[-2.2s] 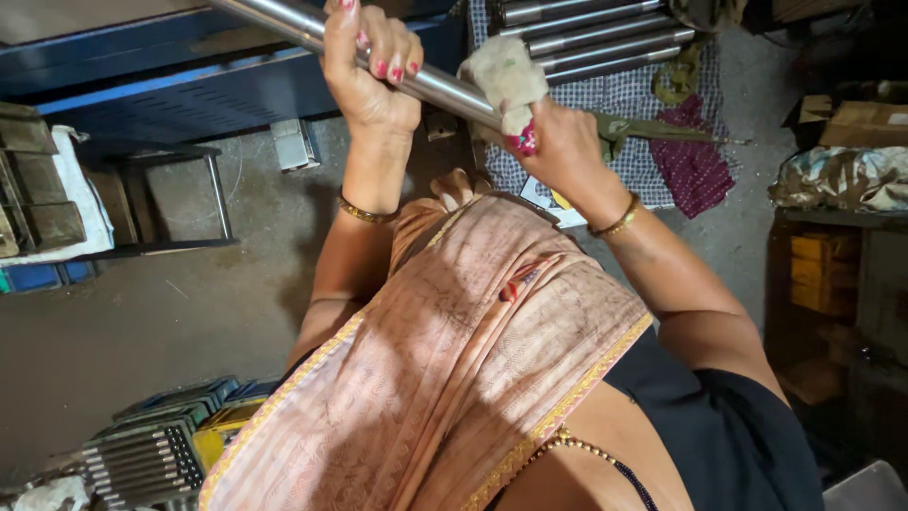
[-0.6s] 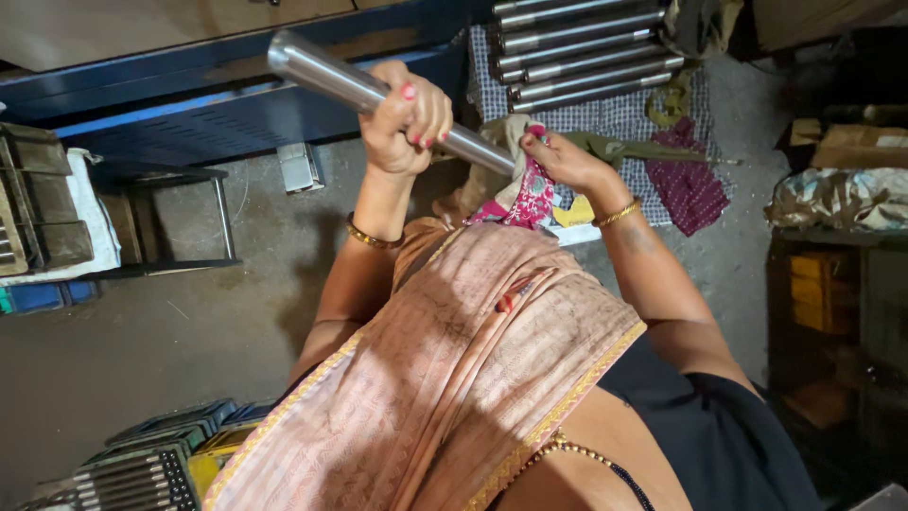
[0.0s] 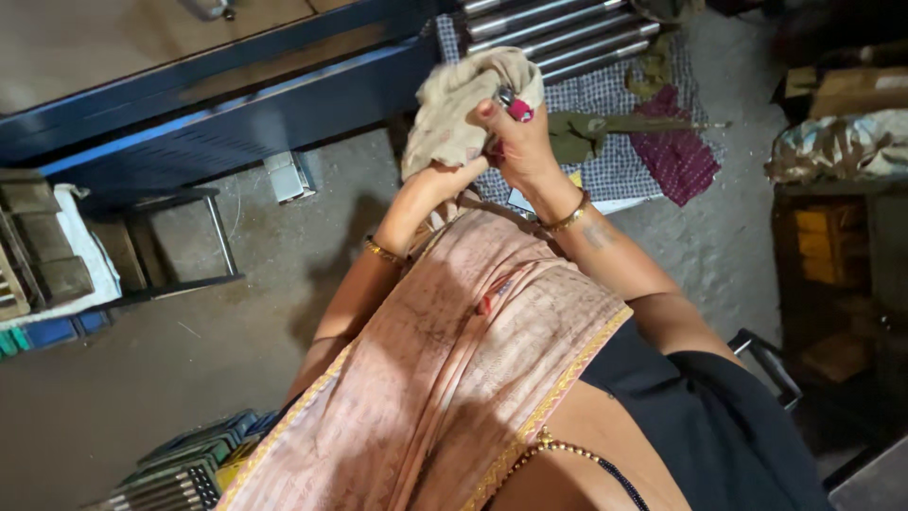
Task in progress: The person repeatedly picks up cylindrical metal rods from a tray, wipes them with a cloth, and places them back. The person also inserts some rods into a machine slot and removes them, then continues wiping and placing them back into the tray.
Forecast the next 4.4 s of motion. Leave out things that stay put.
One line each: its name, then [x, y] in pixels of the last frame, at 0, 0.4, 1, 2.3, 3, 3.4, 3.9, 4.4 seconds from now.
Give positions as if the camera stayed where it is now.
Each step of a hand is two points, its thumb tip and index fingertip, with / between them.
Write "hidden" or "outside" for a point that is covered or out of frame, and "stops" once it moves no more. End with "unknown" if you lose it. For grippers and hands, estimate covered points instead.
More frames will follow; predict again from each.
shiny steel tube: [457, 145] [457, 162] [451, 155] [439, 90] [478, 49] [409, 47] [175, 115] [174, 139]
beige and pink rag: [468, 106] [554, 69] [599, 53] [579, 47] stops
green cloth-wrapped cleaning rod: [599, 131] [599, 131] [599, 131] [602, 53] [495, 118] [478, 90] [504, 36] [489, 126]
left hand: [487, 160]/[487, 139] [474, 174]/[463, 172] [476, 162]/[464, 167] [493, 90]/[479, 89] [524, 60]/[520, 20] [466, 42]/[462, 20] [42, 95]/[94, 109] [46, 134]/[90, 150]
right hand: [484, 107]/[495, 67] [650, 29]/[612, 11] [583, 37]/[588, 45] [593, 61]/[594, 49] [535, 89]/[519, 18] [472, 141]/[473, 138] [569, 117]/[572, 107] [644, 138]/[642, 122]

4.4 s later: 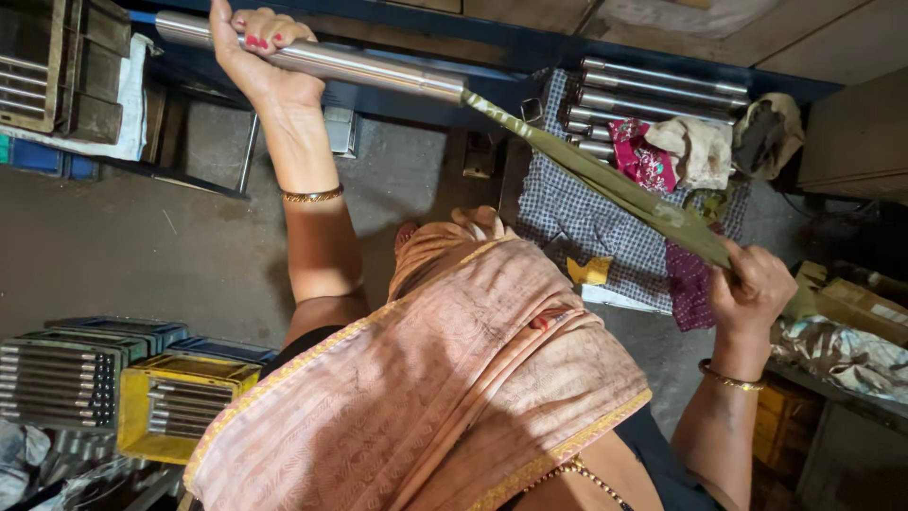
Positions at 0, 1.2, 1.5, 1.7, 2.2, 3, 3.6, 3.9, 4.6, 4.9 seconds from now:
shiny steel tube: [312, 60] [384, 89] [477, 134] [473, 125] [591, 140] [556, 217] [470, 213] [376, 173] [416, 185] [356, 192]
green cloth-wrapped cleaning rod: [610, 185] [562, 226] [463, 123] [431, 85] [760, 106] [681, 229] [687, 238] [661, 230] [265, 212] [265, 212]
left hand: outside/[239, 33] outside/[343, 47] [440, 64]/[442, 99] [458, 64]/[454, 86] [606, 158]/[594, 156] [589, 219]/[589, 219] [513, 225]/[513, 221] [423, 169]/[418, 161] [444, 200]/[440, 186] [380, 202]/[377, 180]
right hand: [719, 256]/[724, 242] [742, 229]/[678, 259] [736, 221]/[666, 194] [659, 194]/[606, 174] [733, 109]/[705, 63] [689, 207]/[686, 211] [749, 251]/[740, 251] [761, 296]/[746, 282] [565, 186]/[553, 146] [398, 228]/[385, 183]

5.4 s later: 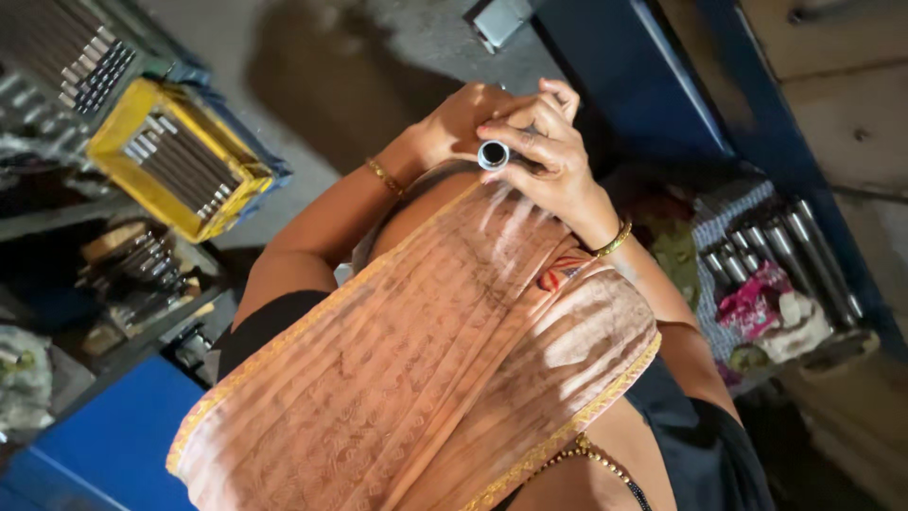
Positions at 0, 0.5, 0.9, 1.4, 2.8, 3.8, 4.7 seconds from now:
shiny steel tube: [490, 139] [453, 117] [453, 85] [386, 97] [377, 79] [388, 98] [393, 97]
left hand: [518, 168]/[524, 124] [497, 140]/[505, 95] [490, 91]/[479, 73] [421, 132]/[422, 106] [405, 128]/[401, 101] [415, 137]/[409, 118] [424, 139]/[412, 116]
right hand: [481, 184]/[483, 134] [439, 159]/[441, 101] [429, 103]/[461, 63] [421, 128]/[425, 89] [420, 132]/[428, 93] [422, 132]/[426, 90] [443, 129]/[443, 114]

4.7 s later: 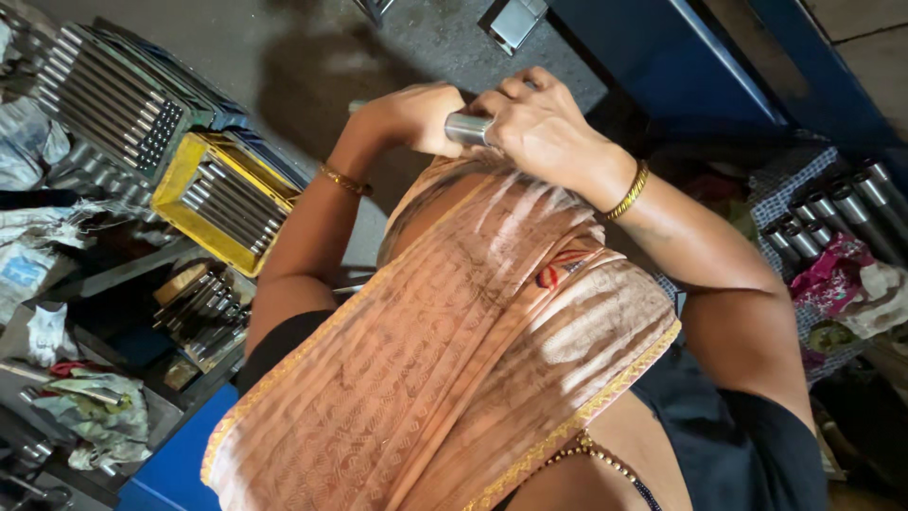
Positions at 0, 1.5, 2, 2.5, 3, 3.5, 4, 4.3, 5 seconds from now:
shiny steel tube: [433, 122] [429, 118] [518, 81] [548, 104] [621, 121] [629, 109] [605, 68] [592, 69] [646, 87]
green cloth-wrapped cleaning rod: [745, 268] [745, 268] [745, 268] [745, 268] [745, 326] [778, 330] [837, 354] [856, 353] [744, 276]
left hand: [465, 157]/[451, 136] [464, 153]/[464, 132] [517, 93]/[508, 54] [570, 62]/[558, 73] [649, 86]/[634, 94] [660, 64]/[645, 83] [624, 13]/[616, 35] [610, 17]/[600, 39] [656, 13]/[639, 18]
right hand: [485, 146]/[484, 132] [494, 157]/[493, 138] [549, 125]/[556, 113] [646, 216]/[651, 210] [772, 337]/[768, 343] [834, 362]/[838, 383] [810, 333]/[809, 317] [809, 329]/[806, 312] [724, 334]/[740, 309]

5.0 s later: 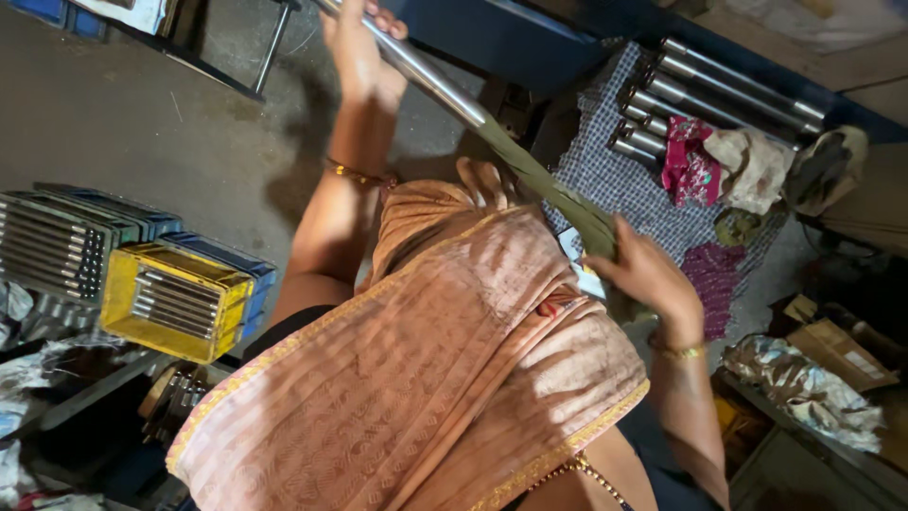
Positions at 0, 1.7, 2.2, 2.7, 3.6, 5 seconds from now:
shiny steel tube: [397, 55] [354, 53] [372, 57] [391, 62] [399, 89] [390, 151]
green cloth-wrapped cleaning rod: [553, 192] [623, 206] [794, 280] [694, 254] [710, 233] [768, 209]
left hand: outside outside/[344, 20] unknown
right hand: [579, 257]/[595, 228] [767, 322]/[762, 298] [814, 408]/[807, 404] [648, 334]/[645, 331] [677, 275]/[690, 266] [388, 177]/[371, 139]

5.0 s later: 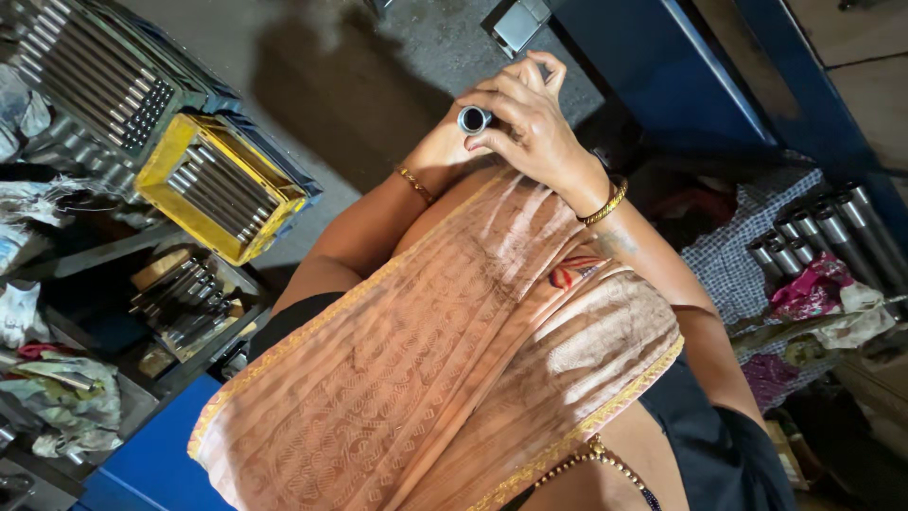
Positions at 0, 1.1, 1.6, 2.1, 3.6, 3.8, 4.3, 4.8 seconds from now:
shiny steel tube: [472, 121] [471, 81] outside outside outside outside outside outside
left hand: [503, 82]/[524, 87] [448, 49]/[457, 58] outside outside outside outside outside outside
right hand: [466, 147]/[466, 105] [533, 123]/[537, 91] [537, 90]/[536, 62] outside outside outside outside outside

